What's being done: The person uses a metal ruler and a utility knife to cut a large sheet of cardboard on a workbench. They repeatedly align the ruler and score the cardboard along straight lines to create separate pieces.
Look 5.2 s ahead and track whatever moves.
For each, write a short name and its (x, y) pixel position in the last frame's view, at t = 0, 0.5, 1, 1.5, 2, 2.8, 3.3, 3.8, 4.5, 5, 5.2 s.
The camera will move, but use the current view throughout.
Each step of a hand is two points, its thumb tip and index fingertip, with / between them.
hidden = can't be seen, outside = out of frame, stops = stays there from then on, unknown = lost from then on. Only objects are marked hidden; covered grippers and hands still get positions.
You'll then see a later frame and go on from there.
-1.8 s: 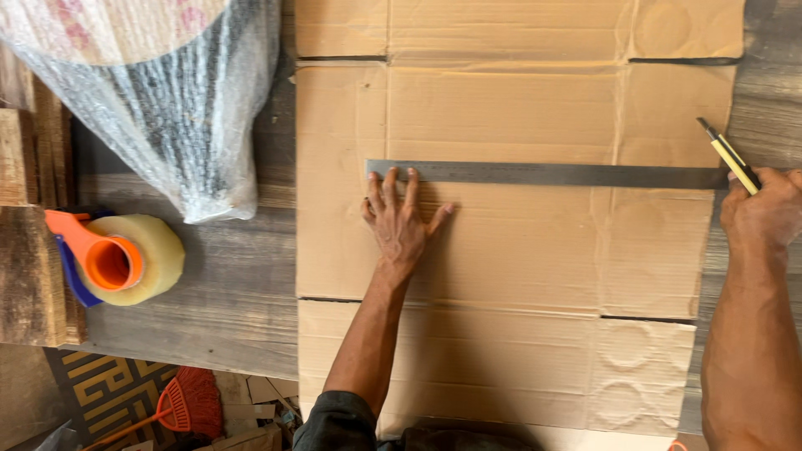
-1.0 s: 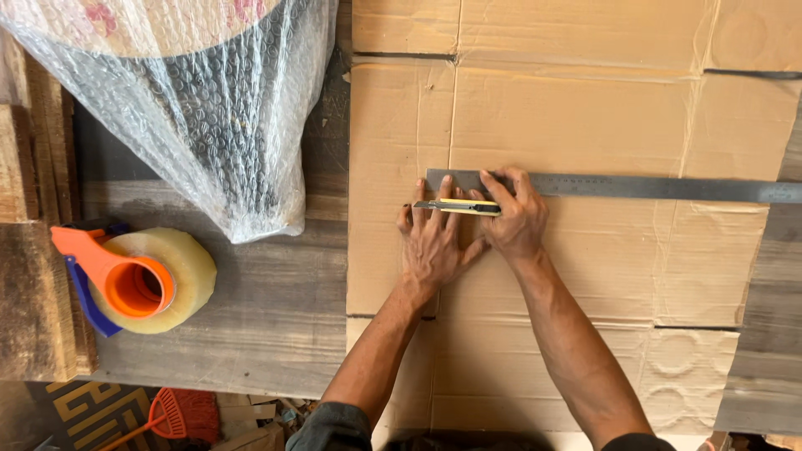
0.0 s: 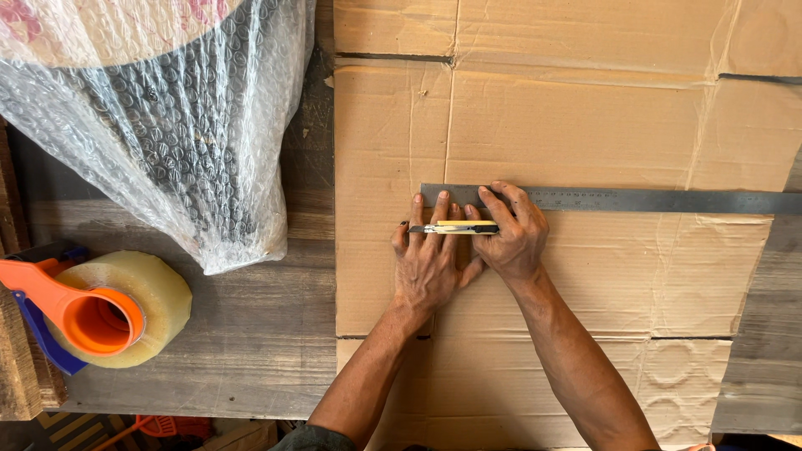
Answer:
long metal ruler: (727, 202) (730, 201) (731, 203) (735, 206) (747, 208) (778, 212) (770, 205) (775, 205) (755, 204) stops
yellow and black utility knife: (465, 227) (464, 227) (464, 226) (465, 226) (466, 225) (636, 239) (655, 244) (689, 254) (734, 226) (727, 226) (726, 226)
left hand: (484, 253)/(459, 206) (486, 254)/(460, 206) (485, 255)/(458, 206) (485, 255)/(459, 204) (484, 256)/(458, 205) (541, 276)/(516, 200) (626, 266)/(580, 200) (657, 264)/(622, 195) (695, 229)/(653, 194) (679, 220)/(666, 196) (674, 211)/(664, 196)
right hand: (469, 204)/(480, 191) (467, 203)/(478, 191) (465, 203)/(479, 191) (466, 203)/(479, 192) (466, 201)/(480, 190) (649, 230)/(659, 212) (670, 230)/(677, 208) (707, 238)/(702, 219) (761, 217)/(747, 209) stops

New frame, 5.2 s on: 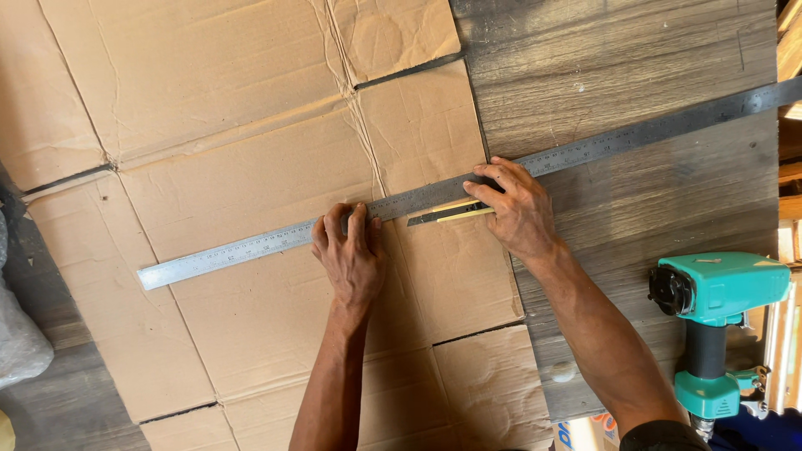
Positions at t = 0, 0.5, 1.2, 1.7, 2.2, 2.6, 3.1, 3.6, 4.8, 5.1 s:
long metal ruler: (461, 185) (461, 186) (460, 186) (461, 187) (457, 188) (439, 193) (404, 208) (316, 232) (234, 243) (289, 235)
yellow and black utility knife: (462, 210) (463, 210) (462, 210) (461, 210) (430, 214) (338, 243) (325, 234) (180, 284) (129, 256) (129, 216)
left hand: (376, 220)/(364, 209) (377, 218)/(362, 206) (376, 216)/(361, 206) (376, 216)/(362, 206) (390, 236)/(356, 209) (355, 259)/(317, 224) (233, 286)/(177, 267) (249, 297)/(194, 266) (224, 297)/(177, 270) (231, 294)/(174, 270)
right hand: (493, 195)/(470, 190) (492, 192)/(469, 190) (487, 192)/(469, 189) (483, 191)/(468, 188) (455, 209)/(450, 190) (360, 248)/(343, 222) (349, 256)/(343, 214) (204, 293)/(172, 261) (122, 280)/(130, 246) (128, 235)/(130, 236)

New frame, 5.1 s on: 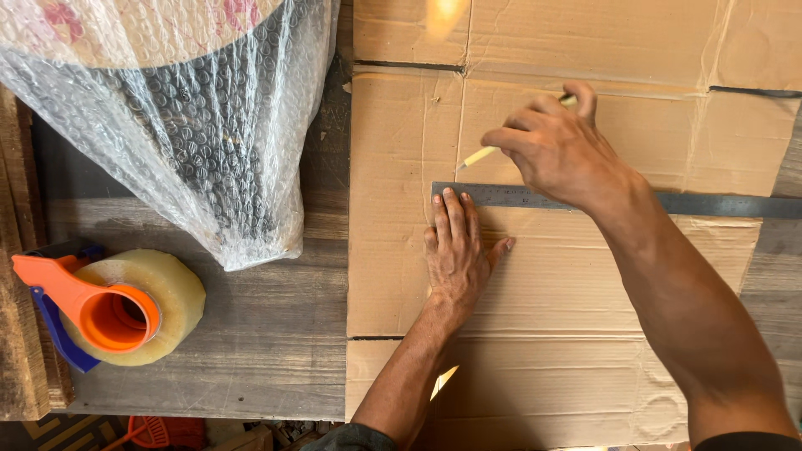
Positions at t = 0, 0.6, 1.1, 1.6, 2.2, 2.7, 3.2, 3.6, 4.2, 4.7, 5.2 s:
yellow and black utility knife: (516, 132) (470, 114) (519, 176) (527, 206) (525, 212) (524, 214) (528, 206) (526, 205) (527, 214) (528, 205) (527, 206)
left hand: (512, 237)/(463, 196) (512, 238)/(463, 195) (513, 243)/(465, 197) (513, 241)/(468, 197) (513, 241)/(467, 197) (513, 238)/(467, 199) (514, 238)/(468, 198) (513, 237)/(467, 197) (509, 236)/(476, 212) (504, 229)/(475, 205) (503, 228)/(477, 205)
right hand: (500, 149)/(491, 151) (443, 160)/(452, 142) (501, 193)/(514, 180) (512, 207)/(525, 206) (514, 204)/(524, 209) (513, 205)/(523, 211) (514, 205)/(525, 205) (514, 206)/(525, 205) (512, 215)/(524, 214) (511, 204)/(525, 207) (511, 203)/(525, 207)

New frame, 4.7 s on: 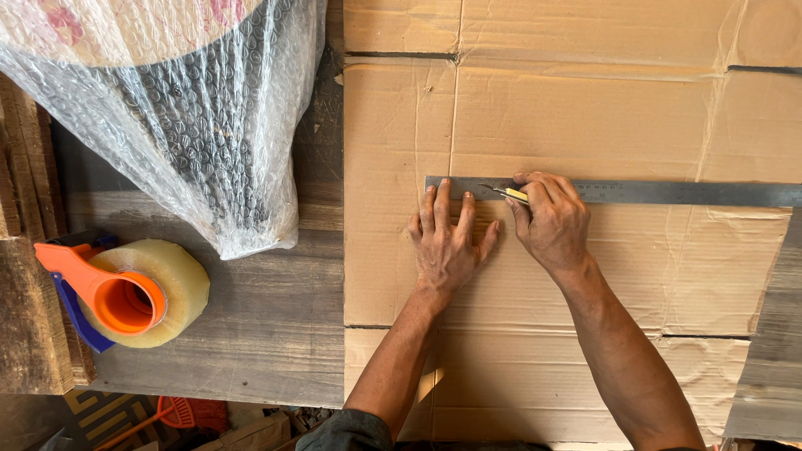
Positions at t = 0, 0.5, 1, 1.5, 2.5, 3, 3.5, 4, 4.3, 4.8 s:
long metal ruler: (742, 194) (745, 194) (747, 192) (753, 195) (784, 200) (783, 196) (778, 193) (771, 194) (758, 196) (768, 194)
yellow and black utility knife: (524, 197) (523, 197) (522, 195) (520, 197) (587, 191) (711, 222) (704, 220) (773, 214) (771, 204) (777, 208)
left hand: (497, 220)/(467, 196) (495, 220)/(469, 197) (496, 219)/(470, 196) (498, 221)/(470, 191) (552, 260)/(513, 201) (614, 272)/(586, 187) (667, 276)/(669, 184) (690, 237)/(667, 190) (709, 230)/(656, 197) (712, 259)/(723, 184)
right hand: (507, 195)/(521, 198) (506, 194)/(521, 198) (507, 194)/(520, 197) (505, 196)/(519, 197) (581, 207)/(587, 190) (700, 231)/(711, 217) (706, 232)/(709, 222) (760, 213)/(769, 212) (759, 206)/(773, 204) (763, 208)/(779, 206)

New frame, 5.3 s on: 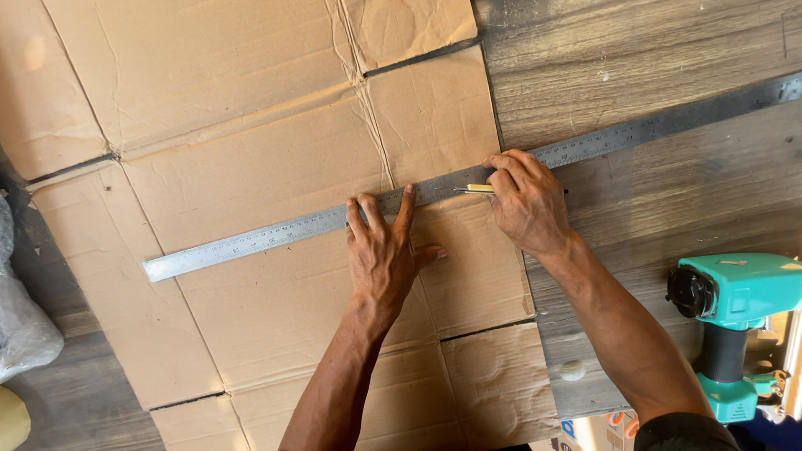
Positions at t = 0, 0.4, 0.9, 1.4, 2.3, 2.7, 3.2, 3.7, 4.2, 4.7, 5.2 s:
long metal ruler: (471, 178) (471, 180) (471, 179) (469, 179) (472, 180) (471, 180) (472, 180) (450, 190) (340, 232) (298, 228) (286, 228)
yellow and black utility knife: (494, 189) (492, 192) (495, 189) (496, 190) (494, 201) (494, 202) (419, 224) (418, 204) (335, 227) (227, 252) (226, 249)
left hand: (444, 255)/(408, 186) (443, 254)/(408, 186) (442, 254)/(409, 186) (441, 256)/(410, 186) (440, 255)/(409, 187) (440, 254)/(409, 186) (414, 236)/(394, 197) (245, 272)/(188, 259) (233, 279)/(188, 263) (232, 288)/(186, 261) (225, 293)/(179, 261)
right hand: (487, 188)/(494, 185) (490, 187)/(493, 186) (485, 189)/(496, 185) (490, 190)/(497, 185) (484, 185)/(498, 190) (483, 185)/(496, 190) (423, 229)/(429, 218) (421, 225)/(437, 204) (312, 239)/(360, 229) (220, 256)/(223, 249) (215, 256)/(228, 248)

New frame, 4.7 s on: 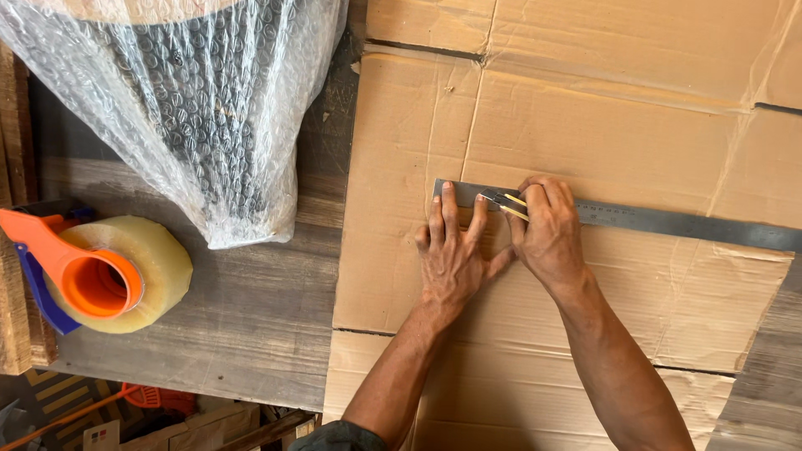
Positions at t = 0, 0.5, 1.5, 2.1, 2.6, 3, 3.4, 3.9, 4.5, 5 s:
yellow and black utility knife: (521, 208) (523, 205) (522, 209) (521, 210) (496, 199) (494, 199) (494, 197) (505, 193) (498, 191) (497, 192)
right hand: (504, 208)/(522, 204) (500, 206)/(526, 205) (495, 208)/(521, 208) (494, 208)/(519, 208) (480, 212)/(486, 193) (482, 211)/(484, 192) (480, 211)/(487, 191) (495, 197)/(505, 197) (487, 194)/(500, 197) (487, 198)/(496, 198)

